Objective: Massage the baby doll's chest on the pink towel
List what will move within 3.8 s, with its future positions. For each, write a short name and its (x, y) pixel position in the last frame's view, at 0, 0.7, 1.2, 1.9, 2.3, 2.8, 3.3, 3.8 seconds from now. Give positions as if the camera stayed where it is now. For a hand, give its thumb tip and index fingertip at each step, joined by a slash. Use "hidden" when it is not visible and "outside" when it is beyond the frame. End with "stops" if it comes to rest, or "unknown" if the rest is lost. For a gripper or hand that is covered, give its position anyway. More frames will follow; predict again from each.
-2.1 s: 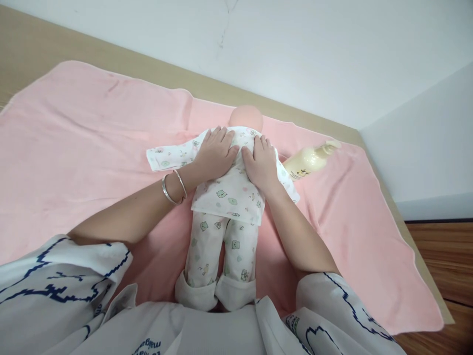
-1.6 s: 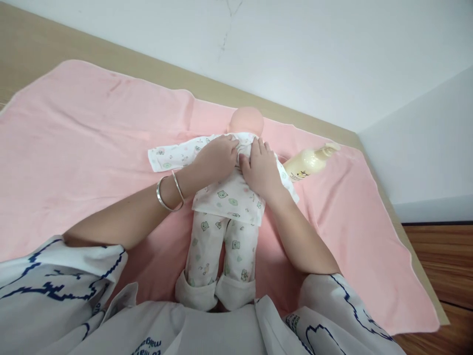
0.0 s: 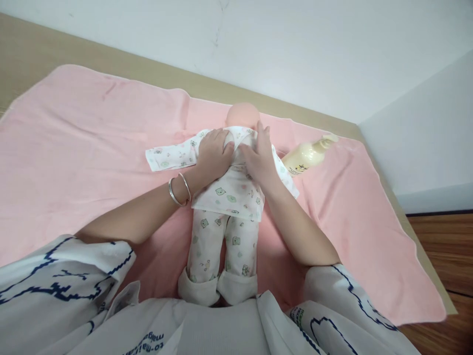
left hand: (228, 140)/(230, 133) (228, 140)/(231, 134) (228, 140)/(231, 134) (228, 140)/(230, 134) (228, 140)/(231, 135) (232, 133)/(236, 126) (284, 103)/(295, 117) (303, 105)/(327, 122)
right hand: (244, 143)/(252, 119) (251, 143)/(255, 116) (255, 142)/(254, 113) (238, 151)/(234, 134) (232, 152)/(231, 135) (229, 156)/(231, 135) (326, 112)/(329, 89) (319, 104)/(296, 122)

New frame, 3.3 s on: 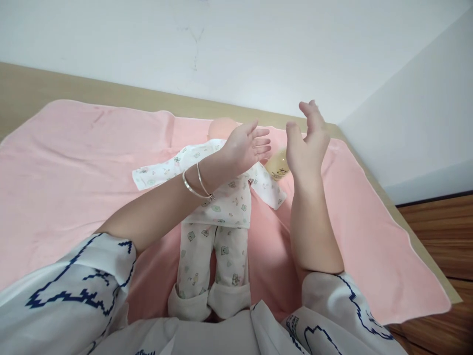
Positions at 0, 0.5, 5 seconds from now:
left hand: (255, 115)/(270, 126) (272, 115)/(298, 128) (231, 170)/(263, 148)
right hand: (293, 120)/(294, 99) (285, 113)/(272, 130) unknown

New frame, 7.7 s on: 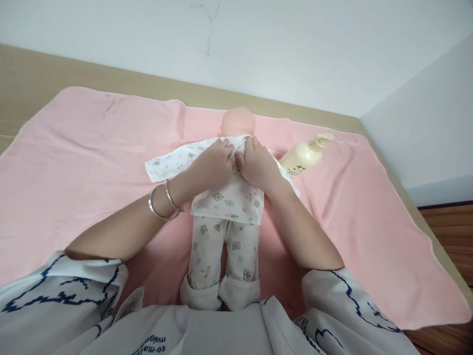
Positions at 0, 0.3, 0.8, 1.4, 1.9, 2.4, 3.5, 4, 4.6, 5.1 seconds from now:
left hand: (228, 155)/(233, 160) (222, 143)/(227, 149) (228, 153)/(236, 152) (226, 147)/(227, 135) (232, 154)/(233, 150) (227, 145)/(229, 150) (230, 144)/(232, 140) (228, 146)/(231, 149) (232, 151)/(233, 152) (226, 146)/(229, 148)
right hand: (237, 153)/(247, 137) (230, 163)/(237, 145) (240, 147)/(246, 139) (236, 149)/(243, 135) (238, 148)/(238, 143) (237, 149)/(236, 149) (237, 147)/(241, 137) (236, 151)/(237, 146) (238, 147)/(242, 137) (237, 160)/(234, 146)

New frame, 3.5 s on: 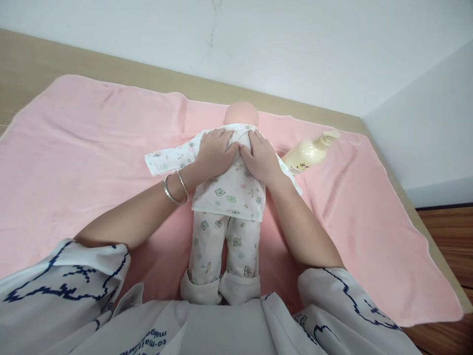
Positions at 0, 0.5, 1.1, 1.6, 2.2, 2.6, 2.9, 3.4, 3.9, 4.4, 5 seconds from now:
left hand: (233, 140)/(234, 136) (231, 142)/(233, 145) (234, 147)/(235, 148) (228, 141)/(231, 144) (232, 143)/(232, 136) (233, 145)/(240, 141) (233, 145)/(234, 138) (229, 142)/(235, 142) (230, 139)/(234, 134) (228, 135)/(229, 128) (226, 138)/(231, 131)
right hand: (240, 143)/(244, 133) (238, 147)/(240, 142) (240, 143)/(244, 133) (240, 156)/(237, 142) (241, 144)/(244, 137) (240, 147)/(243, 137) (242, 148)/(237, 147) (234, 154)/(239, 138) (242, 143)/(237, 133) (240, 147)/(234, 131) (241, 146)/(232, 128)

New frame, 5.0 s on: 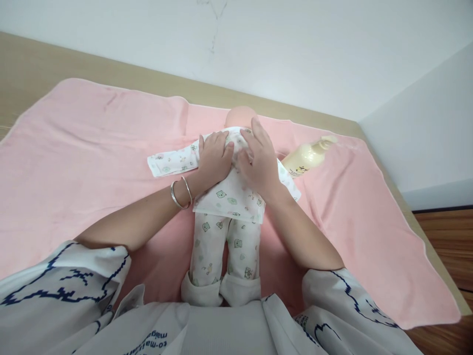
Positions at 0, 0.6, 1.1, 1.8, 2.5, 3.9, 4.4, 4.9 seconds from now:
left hand: (227, 141)/(232, 134) (228, 142)/(232, 135) (252, 136)/(258, 127) (298, 105)/(332, 124) (176, 74)/(238, 67) unknown
right hand: (241, 149)/(233, 132) (238, 146)/(235, 131) (293, 120)/(297, 85) (309, 113)/(295, 121) (288, 125)/(296, 115) (206, 214)/(226, 102) (150, 306)/(158, 178) (266, 213)/(265, 73)

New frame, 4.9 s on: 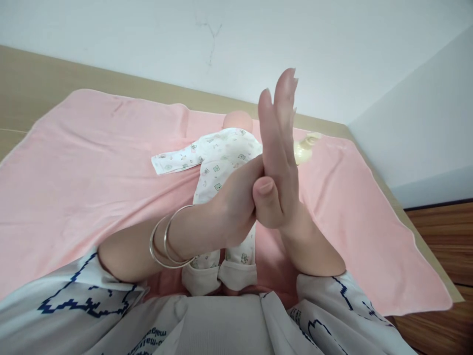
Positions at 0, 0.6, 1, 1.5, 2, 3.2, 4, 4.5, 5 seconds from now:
left hand: (277, 167)/(281, 180) (210, 135)/(217, 130) (219, 139)/(224, 138) (218, 140)/(222, 137) (228, 148)/(227, 157) (230, 146)/(234, 141) (231, 151)/(236, 156) (226, 145)/(228, 139) (228, 145)/(230, 138)
right hand: (251, 174)/(248, 77) (218, 158)/(211, 148) (224, 162)/(232, 143) (233, 153)/(244, 139) (234, 147)/(244, 134) (236, 147)/(243, 139) (237, 147)/(245, 136) (236, 151)/(234, 145) (235, 146)/(238, 142)

